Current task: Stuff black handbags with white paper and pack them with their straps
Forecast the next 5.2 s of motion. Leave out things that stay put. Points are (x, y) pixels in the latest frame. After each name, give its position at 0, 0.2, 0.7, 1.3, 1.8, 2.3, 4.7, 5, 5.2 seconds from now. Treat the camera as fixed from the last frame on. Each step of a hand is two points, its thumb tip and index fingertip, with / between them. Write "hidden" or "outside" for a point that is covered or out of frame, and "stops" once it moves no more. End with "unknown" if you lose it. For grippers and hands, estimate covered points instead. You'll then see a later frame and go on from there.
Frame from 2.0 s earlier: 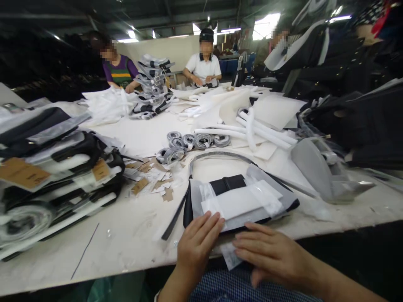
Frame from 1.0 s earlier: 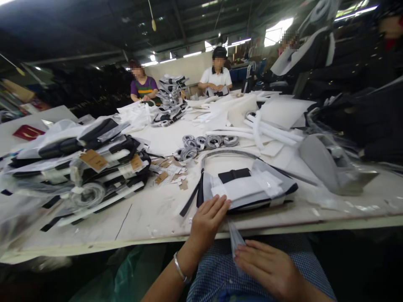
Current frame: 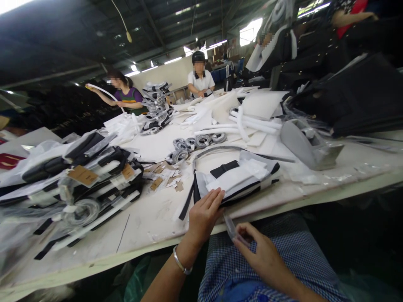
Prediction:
black handbag wrapped in white paper: (234, 178) (233, 175) (236, 169) (236, 181) (233, 178) (233, 175) hidden (228, 182) (230, 180)
translucent wrapping strip: (232, 229) (230, 225) (227, 216) (229, 227) (220, 202) (219, 198) hidden (215, 193) (215, 192)
left hand: (222, 206)/(224, 191) (217, 196)/(221, 179) (215, 184)/(218, 166) (220, 210)/(226, 198) (217, 215)/(222, 206) (219, 208)/(211, 197) unknown
right hand: (236, 238)/(235, 234) (246, 237)/(237, 236) (239, 242)/(230, 239) (242, 236)/(228, 235) (219, 195)/(216, 200) (214, 194)/(215, 193) (343, 162)/(341, 166) (339, 178)/(330, 176) (285, 192)/(281, 194)

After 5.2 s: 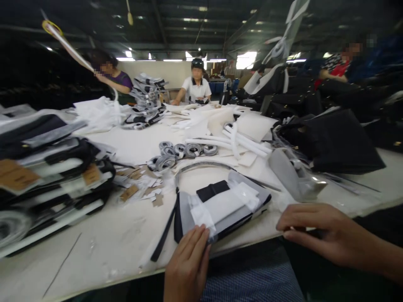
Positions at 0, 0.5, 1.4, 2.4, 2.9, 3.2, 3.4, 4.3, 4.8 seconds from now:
black handbag wrapped in white paper: (222, 206) (216, 213) (218, 206) (220, 213) (220, 211) (220, 208) (217, 214) hidden hidden
translucent wrapping strip: (202, 218) (200, 222) (201, 218) (203, 221) (203, 225) (204, 222) (204, 234) hidden hidden
coiled strap in plastic: (193, 150) (193, 150) (193, 150) (193, 150) (193, 150) (193, 150) (193, 150) (193, 150) (203, 151)
left hand: (202, 246)/(208, 230) (200, 246)/(206, 230) (203, 244)/(207, 231) (202, 247)/(209, 231) (173, 215)/(174, 205) unknown
right hand: (284, 234)/(279, 234) (203, 220)/(205, 216) (195, 213)/(197, 197) (192, 211)/(186, 193) unknown

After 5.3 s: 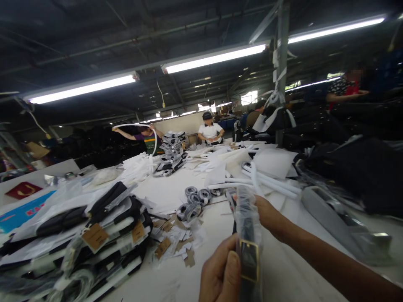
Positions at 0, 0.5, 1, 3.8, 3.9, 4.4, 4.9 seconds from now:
black handbag wrapped in white paper: (251, 264) outside outside (247, 240) (251, 240) (273, 255) (297, 288)
coiled strap in plastic: (242, 201) (246, 209) (244, 209) (218, 200) (220, 198) (234, 202) (248, 205)
white paper band: hidden hidden hidden hidden hidden (401, 222) (283, 212)
left hand: (237, 250)/(253, 241) (264, 217)/(260, 213) (264, 217)/(245, 211) (224, 205)/(212, 195) (227, 202)/(217, 193) (244, 206)/(237, 198) (267, 210)/(256, 202)
right hand: (234, 196)/(236, 208) (268, 218)/(253, 220) (269, 203)/(255, 208) (387, 251)/(390, 245) (389, 251)/(393, 244) outside (310, 224)/(293, 224)

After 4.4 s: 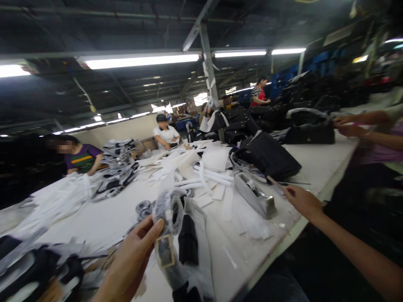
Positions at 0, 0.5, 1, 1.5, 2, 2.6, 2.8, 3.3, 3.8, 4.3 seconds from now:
black handbag wrapped in white paper: (188, 256) (194, 279) (202, 254) (205, 250) (191, 265) (187, 272) (186, 271) (190, 266) (191, 267) (202, 260)
coiled strap in plastic: (170, 211) (180, 212) (184, 206) (180, 205) (179, 212) (179, 213) (178, 215) (184, 206) (186, 207) (182, 208)
white paper band: (277, 185) (203, 209) (195, 215) (202, 223) (198, 224) (193, 225) (192, 226) (177, 219) (179, 222) (179, 224)
left hand: (166, 218)/(169, 208) (180, 217)/(181, 209) (186, 215)/(182, 211) (179, 219)/(170, 215) (179, 222)/(166, 197) (174, 225)/(173, 206) (177, 225)/(176, 213) (181, 224)/(178, 213) (171, 227)/(177, 219) (176, 240)/(171, 212)
right hand: (285, 191)/(284, 193) (217, 214)/(213, 216) (187, 214)/(182, 215) (184, 207)/(184, 218) (180, 217)/(175, 220) (190, 202)/(179, 222) (187, 221)/(175, 220) (180, 221)/(181, 224) (180, 227)/(183, 230) (178, 225)/(181, 235)

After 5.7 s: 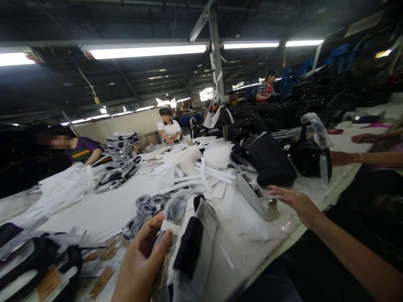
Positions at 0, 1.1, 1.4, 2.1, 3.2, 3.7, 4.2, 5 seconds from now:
black handbag wrapped in white paper: (190, 252) (185, 283) (186, 284) (186, 281) hidden (216, 241) (209, 244) (202, 239)
coiled strap in plastic: (178, 210) (185, 213) (189, 212) (182, 214) hidden (211, 205) (202, 198) (182, 185)
white paper band: (170, 227) (178, 226) (182, 227) (175, 226) hidden (197, 207) stops
brown hang tag with string: hidden hidden hidden hidden hidden hidden (95, 242) (130, 242)
left hand: (174, 226)/(166, 214) (180, 233)/(175, 217) (181, 234)/(179, 217) (175, 232)/(173, 220) (112, 266)/(112, 265) (121, 246)/(117, 243) (94, 216)/(98, 209) (122, 198)/(133, 188)
right hand: (273, 188)/(268, 192) (180, 231)/(189, 245) (181, 232)/(194, 239) (193, 236)/(204, 194) unknown

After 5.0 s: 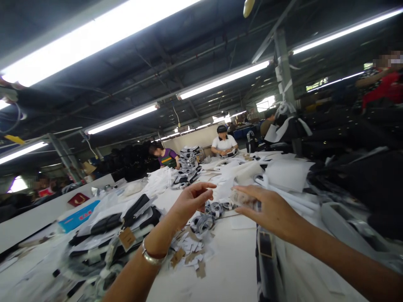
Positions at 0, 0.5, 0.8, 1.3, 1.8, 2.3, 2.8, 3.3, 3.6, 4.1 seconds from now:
black handbag wrapped in white paper: (271, 264) (272, 267) (271, 269) (272, 267) (274, 270) (276, 271) (274, 279) stops
coiled strap in plastic: (244, 198) (245, 197) (249, 194) (251, 199) (250, 204) (255, 211) (260, 218) (266, 226) stops
brown hang tag with string: (211, 227) (242, 236) (241, 238) (237, 245) (245, 235) (248, 228) (269, 222) hidden hidden hidden
left hand: (215, 191)/(217, 187) (238, 202)/(232, 203) (229, 196)/(230, 203) (238, 198)/(240, 197) (241, 195)/(239, 203) (227, 172)/(237, 176) (243, 172)/(256, 174) (250, 226)/(261, 238) (264, 254)/(264, 253) (263, 257)/(267, 269)
right hand: (238, 206)/(232, 188) (243, 204)/(234, 185) (248, 201)/(240, 181) (247, 204)/(238, 185) (262, 203)/(250, 195) (264, 217)/(246, 204) (262, 220)/(258, 186) (312, 247)/(297, 248) (293, 259)/(298, 284) (282, 266)/(266, 250)

